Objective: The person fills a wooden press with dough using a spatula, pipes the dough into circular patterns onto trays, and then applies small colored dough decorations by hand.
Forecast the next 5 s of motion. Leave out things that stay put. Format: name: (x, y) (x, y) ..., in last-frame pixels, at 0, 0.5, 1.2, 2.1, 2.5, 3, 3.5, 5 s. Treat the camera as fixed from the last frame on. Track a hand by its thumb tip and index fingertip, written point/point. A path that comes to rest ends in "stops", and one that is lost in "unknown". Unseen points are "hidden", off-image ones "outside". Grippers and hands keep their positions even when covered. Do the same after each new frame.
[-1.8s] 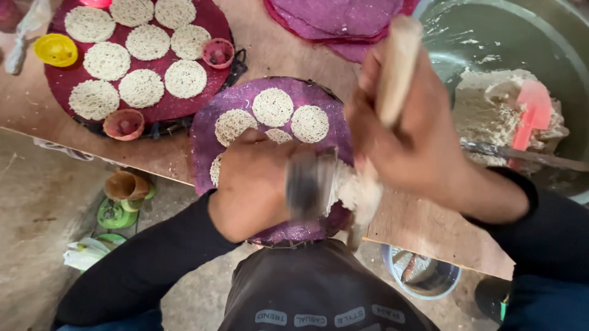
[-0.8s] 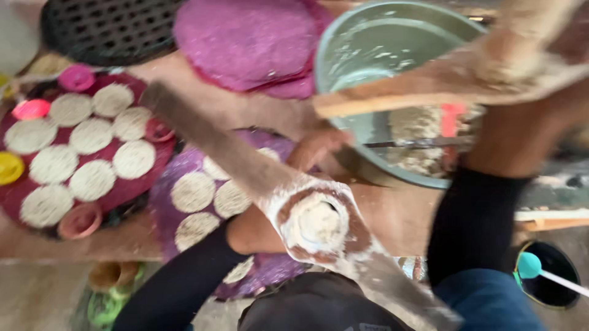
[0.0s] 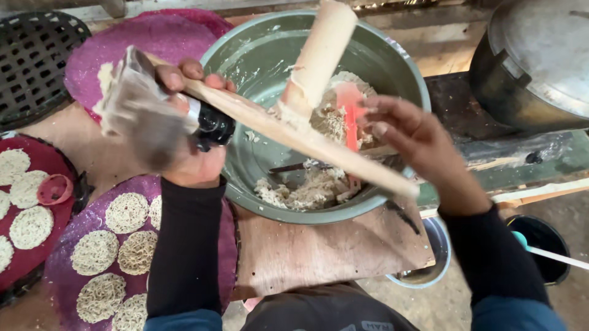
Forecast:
dark wooden press with metal barrel: (147, 101) (141, 92) (265, 132) (278, 146) (292, 153) (299, 135) (323, 125) (296, 163)
pale wooden T-shaped plunger: (293, 121) (283, 129) (260, 89) (267, 92) (269, 98) (268, 94) (285, 84) (256, 114)
long dark narrow spatula: (318, 164) (318, 164) hidden hidden (352, 172) (395, 190) (374, 140) (359, 184)
left hand: (167, 101)/(183, 88) (167, 106)/(176, 82) (252, 104)/(234, 92) (264, 102)/(244, 90) (277, 104)/(254, 95) (289, 106)/(264, 98) (322, 109)/(295, 95) (259, 120)/(284, 149)
right hand: (363, 134)/(350, 103) (339, 132)/(328, 127) (371, 140)/(365, 132) (373, 150)/(373, 152) (366, 188)/(364, 178) (412, 178)/(399, 169) (452, 164)/(437, 144) (378, 194)/(384, 192)

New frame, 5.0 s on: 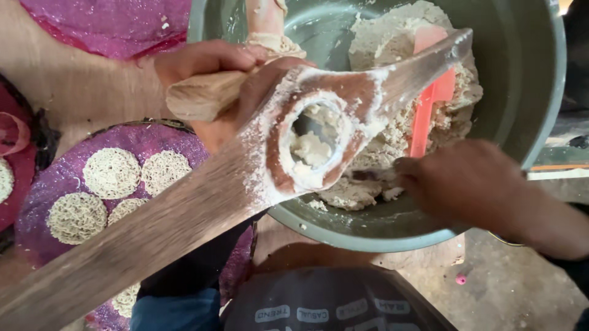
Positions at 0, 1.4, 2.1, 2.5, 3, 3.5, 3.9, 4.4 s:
dark wooden press with metal barrel: (313, 136) (366, 105) (199, 21) outside (86, 236) (221, 269) (232, 213) (222, 242)
pale wooden T-shaped plunger: (262, 60) (328, 33) outside (240, 264) (342, 189) (261, 262) (286, 179) (254, 216)
long dark narrow spatula: (391, 173) (451, 165) (452, 146) (454, 107) stops
left hand: (265, 70)/(298, 114) (373, 85)/(354, 50) (124, 38)/outside outside (151, 233)/(103, 200) (237, 278)/(215, 253) (246, 243)/(230, 210) (5, 311)/(35, 285)
right hand: (409, 184)/(414, 178) (518, 226)/(513, 182) (494, 195)/(499, 169) (312, 202)/(285, 170) (372, 202)/(296, 184) (275, 307)/(258, 214) (327, 233)/(303, 202) (346, 175)/(336, 182)

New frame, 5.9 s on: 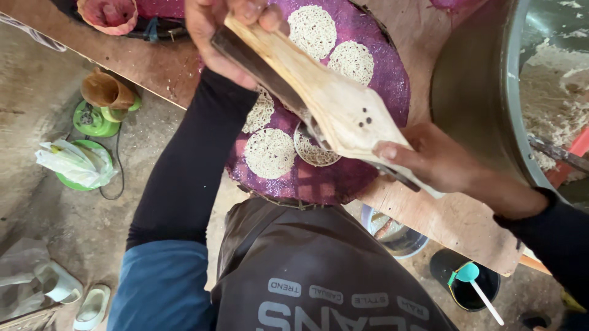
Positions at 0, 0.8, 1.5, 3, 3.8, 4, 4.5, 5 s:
dark wooden press with metal barrel: (318, 124) (347, 116) (317, 105) (402, 129) (451, 142) (452, 147) (367, 125) (341, 162)
pale wooden T-shaped plunger: (350, 118) (390, 117) (349, 93) (437, 150) (483, 163) (484, 168) (406, 131) (373, 152)
white ring mold: (318, 143) (318, 143) (325, 142) (322, 154) stops
round tray with purple mesh liner: (313, 106) (313, 106) (313, 106) (313, 106) (298, 105) (304, 120) (305, 112) (305, 112)
left hand: (260, 72)/(224, 1) (212, 18)/outside (344, 114)/(336, 68) (385, 175)/(386, 128) (291, 199)/(296, 201) (252, 201)/(260, 200) (219, 105)/(154, 68) (203, 47)/(257, 83)
right hand: (380, 150)/(389, 173) (404, 158)/(401, 160) (319, 173)/(331, 127) (405, 202)/(400, 163) (440, 217)/(423, 167) (441, 222)/(426, 178) (402, 198)/(390, 175) (423, 157)/(391, 175)

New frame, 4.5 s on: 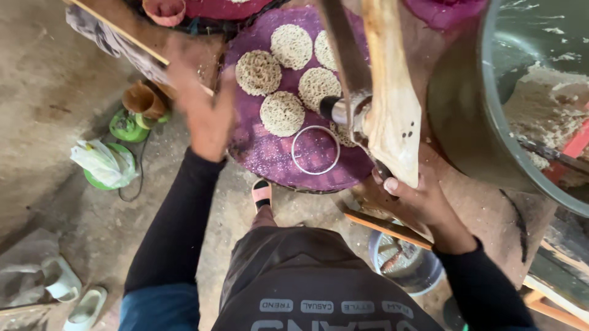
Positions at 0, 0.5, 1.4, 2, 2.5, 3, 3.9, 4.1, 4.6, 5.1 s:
dark wooden press with metal barrel: (359, 115) (329, 133) (334, 134) (313, 127) (306, 116) (312, 119) (282, 102) (278, 101) (246, 95) (230, 88)
pale wooden T-shaped plunger: (394, 121) (357, 124) (361, 127) (341, 121) (335, 114) (351, 117) (283, 72) (279, 71) (254, 61) (235, 55)
white ring mold: (315, 150) (315, 150) (315, 150) (315, 150) (315, 150) (315, 150) (309, 149) (309, 150) (266, 167) (259, 157)
left hand: (229, 78)/(181, 42) (220, 12)/(260, 44) (249, 45)/(256, 69) (218, 38)/(230, 62) (207, 30)/(233, 43) (341, 135)/(344, 93) (305, 111)/(296, 83) (302, 108)/(295, 81) (285, 100)/(275, 73) (270, 95)/(258, 69)
right hand: (388, 182)/(380, 165) (407, 141)/(381, 166) (396, 142)/(418, 172) (372, 141)/(388, 163) (370, 137)/(379, 144) (390, 142)/(383, 135) (310, 179)/(317, 115) (310, 180)/(317, 116) (264, 193)/(271, 133) (266, 189)/(269, 138)

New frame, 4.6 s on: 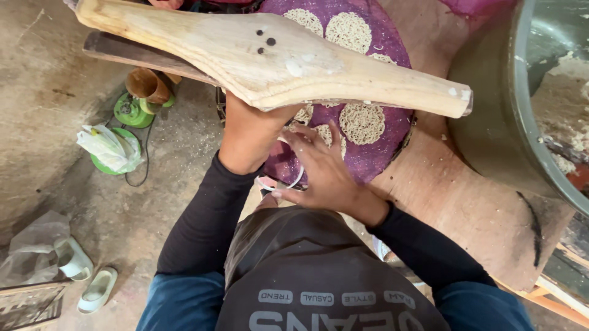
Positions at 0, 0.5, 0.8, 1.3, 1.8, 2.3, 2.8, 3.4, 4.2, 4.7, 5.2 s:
dark wooden press with metal barrel: (262, 97) (245, 89) (280, 118) (468, 147) (554, 150) outside outside outside outside outside (588, 77)
pale wooden T-shaped plunger: (271, 60) (250, 53) (296, 100) (570, 134) outside outside outside outside outside outside outside
long dark narrow spatula: (568, 152) (568, 152) (568, 152) (568, 152) (568, 152) (568, 152) (568, 152) (568, 152) (523, 181) outside outside
white ring mold: (280, 166) (273, 157) (267, 137) stops
left hand: (304, 103)/(293, 72) (288, 96)/(275, 67) (319, 105)/(318, 80) (492, 125)/(536, 108) (528, 179)/(536, 148) (582, 170)/outside outside outside outside outside outside
right hand: (279, 194)/(286, 133) (280, 190)/(284, 137) (417, 161)/(437, 127) outside unknown

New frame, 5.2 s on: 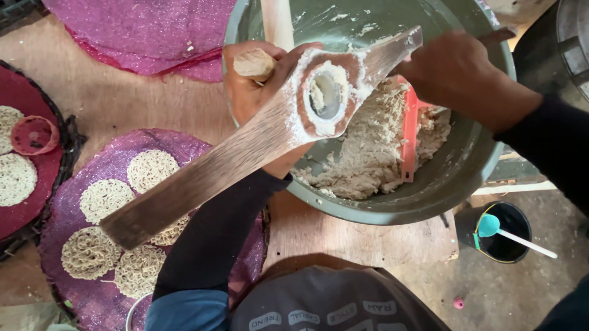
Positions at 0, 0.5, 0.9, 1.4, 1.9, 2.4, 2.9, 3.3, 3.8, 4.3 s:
dark wooden press with metal barrel: (325, 95) (324, 92) (314, 64) (350, 91) (354, 78) (357, 98) (341, 62) outside (155, 139) (206, 251)
pale wooden T-shaped plunger: (273, 51) (275, 51) (271, 21) (322, 20) (320, 17) (318, 33) (291, 16) outside (304, 224) (355, 192)
long dark narrow spatula: (423, 57) (428, 129) (440, 159) (516, 121) (467, 130) (482, 135) (435, 134) (439, 152) (453, 178) (453, 178)
left hand: (305, 58)/(277, 59) (337, 83)/(301, 59) (352, 71)/(301, 30) (352, 96)/(357, 53) (357, 76)/(350, 41) (363, 81)/(352, 58) (356, 76)/(340, 29) outside (145, 123)/(166, 53) (231, 255)/(199, 233)
right hand: (426, 72)/(420, 72) (425, 139)/(398, 126) (416, 166)/(397, 150) (537, 131)/(527, 107) (468, 155)/(463, 124) (452, 139)/(442, 105) (433, 145)/(440, 124) (444, 151)/(440, 136) (352, 167)/(325, 143) (352, 259)/(350, 131)

